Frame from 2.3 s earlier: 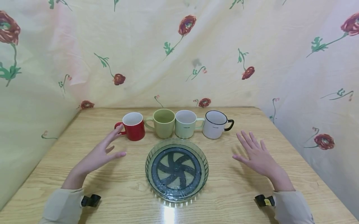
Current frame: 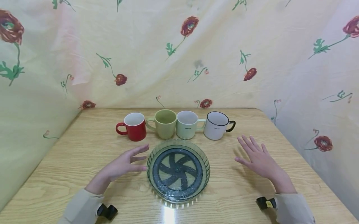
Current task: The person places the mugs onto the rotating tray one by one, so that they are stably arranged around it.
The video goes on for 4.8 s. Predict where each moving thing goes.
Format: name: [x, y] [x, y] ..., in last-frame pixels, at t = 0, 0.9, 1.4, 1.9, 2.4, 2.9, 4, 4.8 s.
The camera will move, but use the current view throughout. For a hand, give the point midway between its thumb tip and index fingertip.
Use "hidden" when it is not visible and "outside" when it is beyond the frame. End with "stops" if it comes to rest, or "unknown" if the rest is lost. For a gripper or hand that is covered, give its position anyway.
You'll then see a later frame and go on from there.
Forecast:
white mug with black rim and handle: [217, 126] [217, 126] [217, 126] [217, 126] [217, 126] [216, 125] [221, 121] [191, 138]
left hand: [153, 156] [156, 161] stops
right hand: [242, 148] [243, 142] [246, 133] [243, 125] [240, 122] [238, 121] [244, 119] [217, 132]

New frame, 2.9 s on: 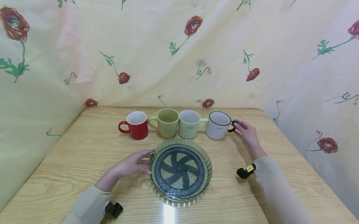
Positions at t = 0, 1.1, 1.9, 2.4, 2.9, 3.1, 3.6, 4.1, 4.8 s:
white mug with black rim and handle: [219, 125] [224, 120] [194, 137] [183, 142] [181, 144] stops
right hand: [240, 121] [247, 119] [219, 132] [208, 136] [205, 138] [205, 138] [205, 134] [204, 133] [216, 117]

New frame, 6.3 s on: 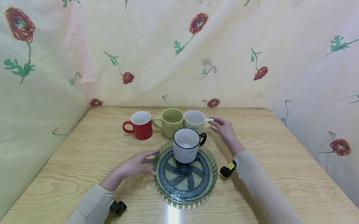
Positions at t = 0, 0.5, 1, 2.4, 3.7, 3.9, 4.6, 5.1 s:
pale mint mug: [195, 121] [195, 121] [201, 122] [221, 138] [207, 144] [205, 143] [204, 148] [202, 154]
right hand: [217, 119] [216, 120] [223, 120] [248, 137] [235, 141] [233, 141] [232, 143] [230, 146]

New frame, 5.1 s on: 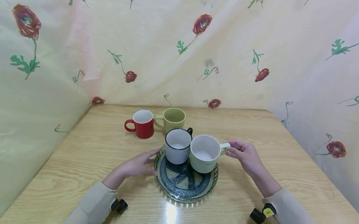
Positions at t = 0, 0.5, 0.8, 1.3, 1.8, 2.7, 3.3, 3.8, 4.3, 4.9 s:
right hand: [231, 146] [227, 148] [227, 148] [227, 149] [223, 143] [211, 135] [205, 133] [201, 133] [201, 132] [210, 134]

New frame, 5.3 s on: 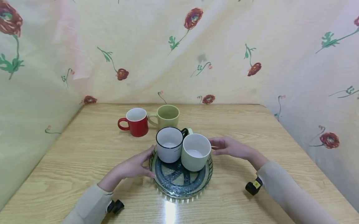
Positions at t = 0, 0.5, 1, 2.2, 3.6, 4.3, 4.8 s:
red mug: [137, 122] [137, 122] [137, 122] [137, 122] [136, 124] [132, 130] [142, 147]
left hand: [161, 159] [161, 160] [160, 158] [131, 118] [130, 125] [124, 130] [131, 143]
right hand: [213, 147] [215, 157] [214, 158] stops

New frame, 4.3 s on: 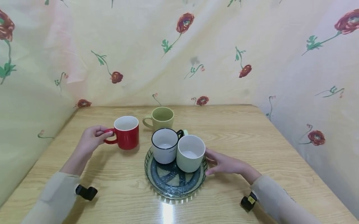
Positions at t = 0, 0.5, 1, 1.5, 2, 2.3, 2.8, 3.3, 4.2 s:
red mug: [127, 133] [137, 148] [146, 162] [156, 165] [159, 166] [162, 166] stops
left hand: [119, 133] [126, 145] [134, 159] [143, 162] [147, 162] [151, 162] unknown

